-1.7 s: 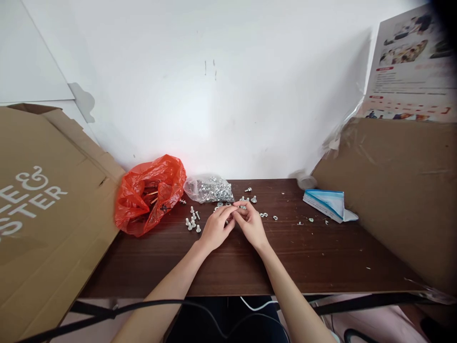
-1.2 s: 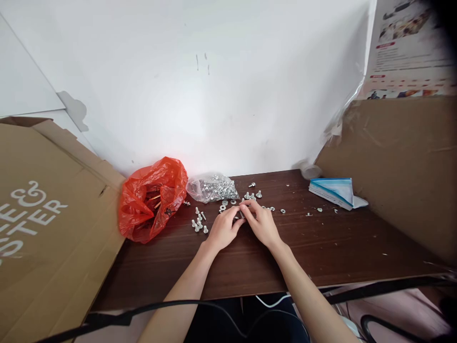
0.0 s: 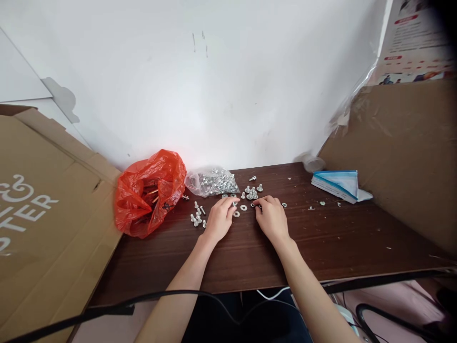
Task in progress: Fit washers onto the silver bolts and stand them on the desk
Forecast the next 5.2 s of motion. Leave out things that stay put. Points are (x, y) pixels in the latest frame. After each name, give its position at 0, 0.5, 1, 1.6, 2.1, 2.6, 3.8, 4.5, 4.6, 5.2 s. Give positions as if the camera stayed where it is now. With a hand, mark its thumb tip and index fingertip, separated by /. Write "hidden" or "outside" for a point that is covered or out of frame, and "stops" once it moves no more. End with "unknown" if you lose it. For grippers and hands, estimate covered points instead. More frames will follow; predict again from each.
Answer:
left hand: (233, 207)/(241, 200) (236, 206)/(242, 204) (237, 208)/(244, 206) (240, 208)/(246, 210) (243, 218)/(250, 222) (240, 215)/(246, 216) (236, 212)/(239, 209) stops
right hand: (259, 206)/(253, 204) (263, 207)/(253, 205) (263, 206)/(254, 204) (264, 210)/(255, 207) (252, 204)/(244, 203) (248, 206)/(242, 207) (242, 209)/(237, 211) (244, 210)/(235, 215) (243, 210)/(235, 216) (242, 210)/(235, 212)

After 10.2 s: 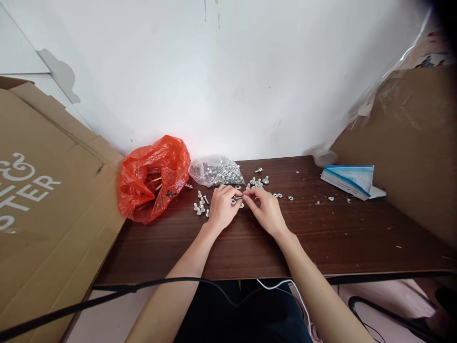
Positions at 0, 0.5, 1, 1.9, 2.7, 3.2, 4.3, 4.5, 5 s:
silver bolt: (239, 196) (241, 199) (244, 201) (246, 203) (241, 197) (240, 199) (244, 202) stops
silver flat washer: (243, 194) (244, 196) (248, 198) (251, 200) (244, 195) (243, 197) (249, 200) (250, 200) (270, 252)
left hand: (241, 198)/(241, 198) (242, 200)/(243, 200) (248, 201)/(247, 202) (249, 202)/(249, 204) (243, 197)/(244, 199) (243, 200)/(245, 201) (251, 203)/(249, 204) stops
right hand: (245, 196)/(243, 196) (245, 195)/(247, 200) (249, 193)/(253, 205) (250, 191)/(253, 208) (246, 196)/(240, 195) (244, 197)/(245, 200) (247, 193)/(252, 211) (248, 193)/(251, 209) (247, 194)/(251, 207)

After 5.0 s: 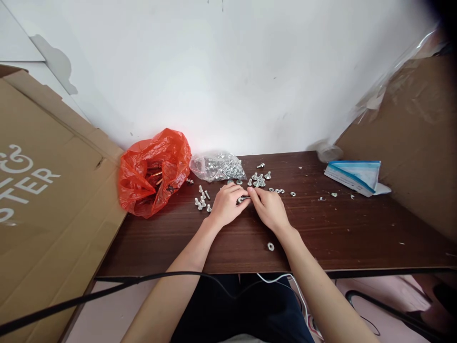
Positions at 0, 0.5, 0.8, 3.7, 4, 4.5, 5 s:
silver flat washer: (271, 247) hidden hidden hidden (251, 329) (233, 183) hidden
left hand: (250, 197)/(249, 199) (247, 197)/(247, 199) (247, 197)/(247, 198) (249, 202)/(248, 202) (249, 201)/(249, 201) (243, 197)/(246, 193) (239, 192)/(241, 195)

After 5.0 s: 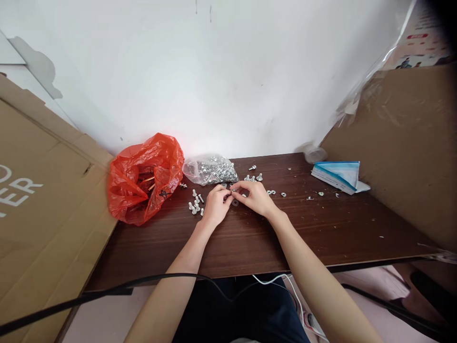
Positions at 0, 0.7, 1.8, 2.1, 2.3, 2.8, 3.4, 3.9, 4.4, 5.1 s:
right hand: (234, 193)/(230, 192) (232, 193)/(230, 193) (231, 193)/(234, 195) (231, 190)/(236, 193) (232, 188)/(237, 193) (232, 188)/(234, 192) (233, 187)/(235, 191) (233, 188)/(234, 191) (235, 185)/(243, 199) (235, 184)/(243, 198)

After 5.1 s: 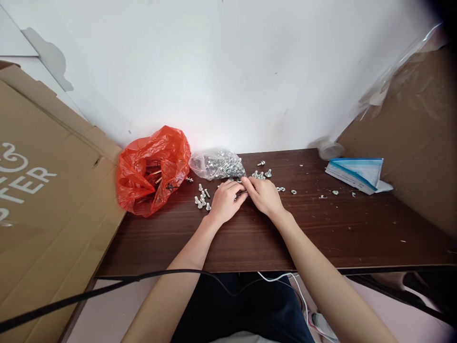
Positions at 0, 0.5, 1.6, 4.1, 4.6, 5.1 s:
silver bolt: (241, 191) (238, 188) hidden (238, 185) (233, 185) (234, 186)
silver flat washer: hidden hidden hidden (341, 315) (235, 181) (236, 183)
left hand: (246, 193)/(246, 195) (242, 190)/(242, 192) (239, 189)/(241, 189) (239, 189)/(244, 184) (236, 186)/(240, 181) (236, 187)/(239, 185)
right hand: (241, 179)/(249, 193) (240, 181)/(245, 189) (239, 185)/(241, 186) (296, 274)/(322, 289) (238, 181)/(235, 182) (238, 183)/(238, 184)

